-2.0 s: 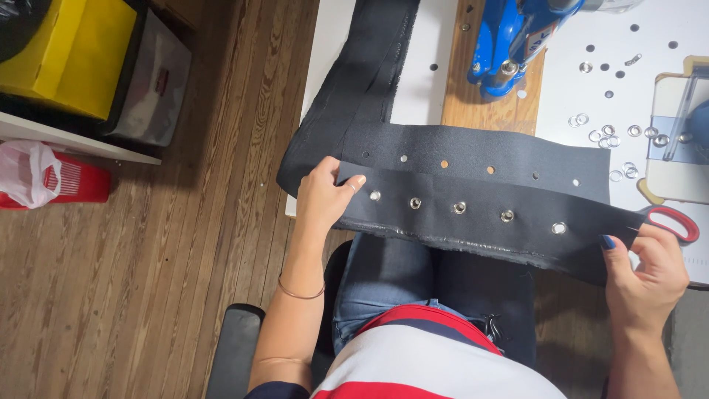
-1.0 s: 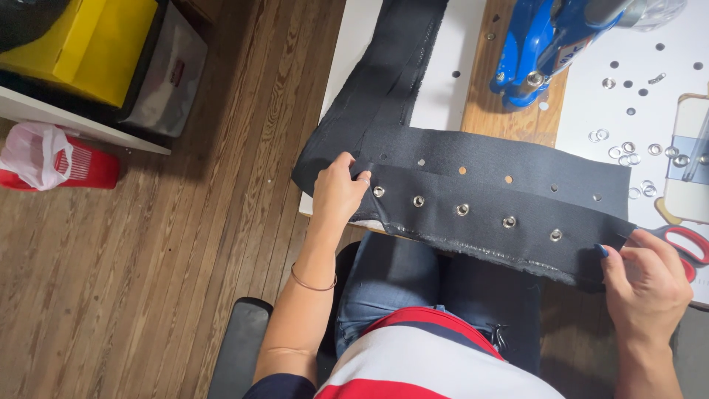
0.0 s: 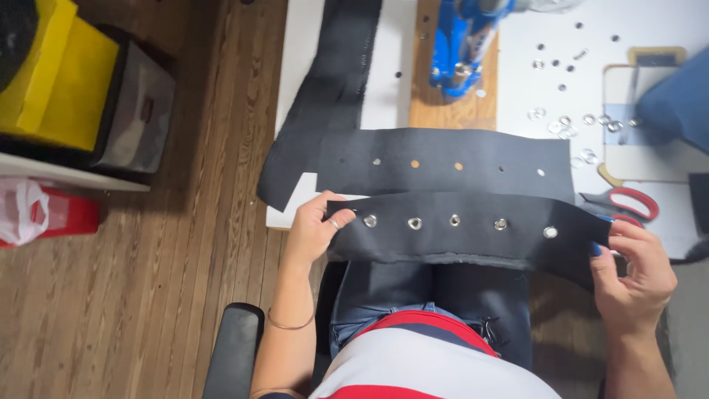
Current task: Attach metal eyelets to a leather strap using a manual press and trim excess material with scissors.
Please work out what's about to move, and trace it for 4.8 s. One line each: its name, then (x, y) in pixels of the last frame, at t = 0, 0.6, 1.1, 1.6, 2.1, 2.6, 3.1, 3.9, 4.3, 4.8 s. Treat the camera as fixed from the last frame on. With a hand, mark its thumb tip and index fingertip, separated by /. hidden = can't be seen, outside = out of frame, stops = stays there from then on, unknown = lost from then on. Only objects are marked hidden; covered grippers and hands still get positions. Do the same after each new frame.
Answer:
black strap with metal eyelets: (465, 227) (565, 267) (652, 283) outside outside outside stops
red-handled scissors: (618, 205) (618, 205) (618, 205) (618, 205) (618, 205) (618, 205) (593, 217) (649, 196) stops
left hand: (353, 212)/(348, 206) (469, 228)/(484, 192) (481, 201)/(498, 199) (668, 230)/(700, 205) (683, 227)/outside (448, 190)/(459, 183) (289, 195)/(294, 180) (478, 203)/(498, 170) (468, 221)/(491, 184) (468, 220)/(490, 182)
right hand: (601, 244)/(610, 244) (706, 304)/outside outside outside outside outside (592, 213)/(582, 207) (610, 202)/(596, 193) (617, 177)/(609, 159) (607, 134)/(599, 126)

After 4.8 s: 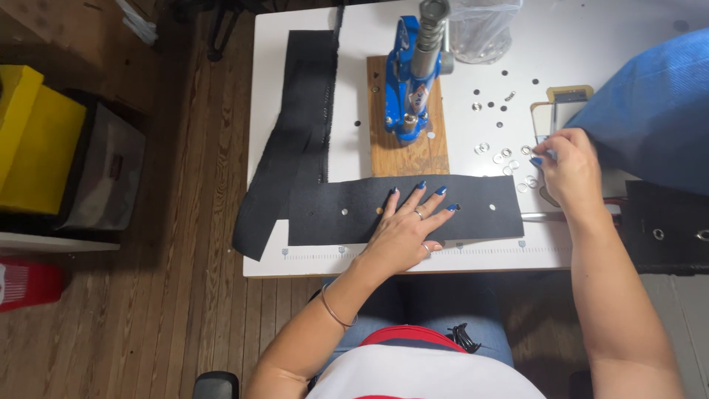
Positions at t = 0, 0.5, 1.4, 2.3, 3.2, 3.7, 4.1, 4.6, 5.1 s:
black strap with punched holes: (402, 209) (402, 209) (402, 209) (402, 209) (394, 208) (387, 213) (402, 234) (452, 250) (427, 242)
small metal eyelet: hidden (522, 151) (446, 113) hidden hidden hidden hidden hidden hidden
left hand: (438, 246)/(453, 209) (435, 246)/(449, 209) (438, 247)/(447, 211) (379, 232)/(387, 224) (359, 217)/(350, 200) (370, 201)/(364, 181) (375, 213)/(387, 193) (421, 204)/(432, 207) (397, 180)/(370, 141)
right hand: (547, 157)/(539, 152) (535, 158)/(525, 155) (442, 116)/(442, 100) (540, 160)/(520, 138) (472, 219)/(475, 194) (465, 273)/(462, 264) (494, 214)/(496, 219) (433, 190)/(432, 184) (430, 159)/(434, 157)

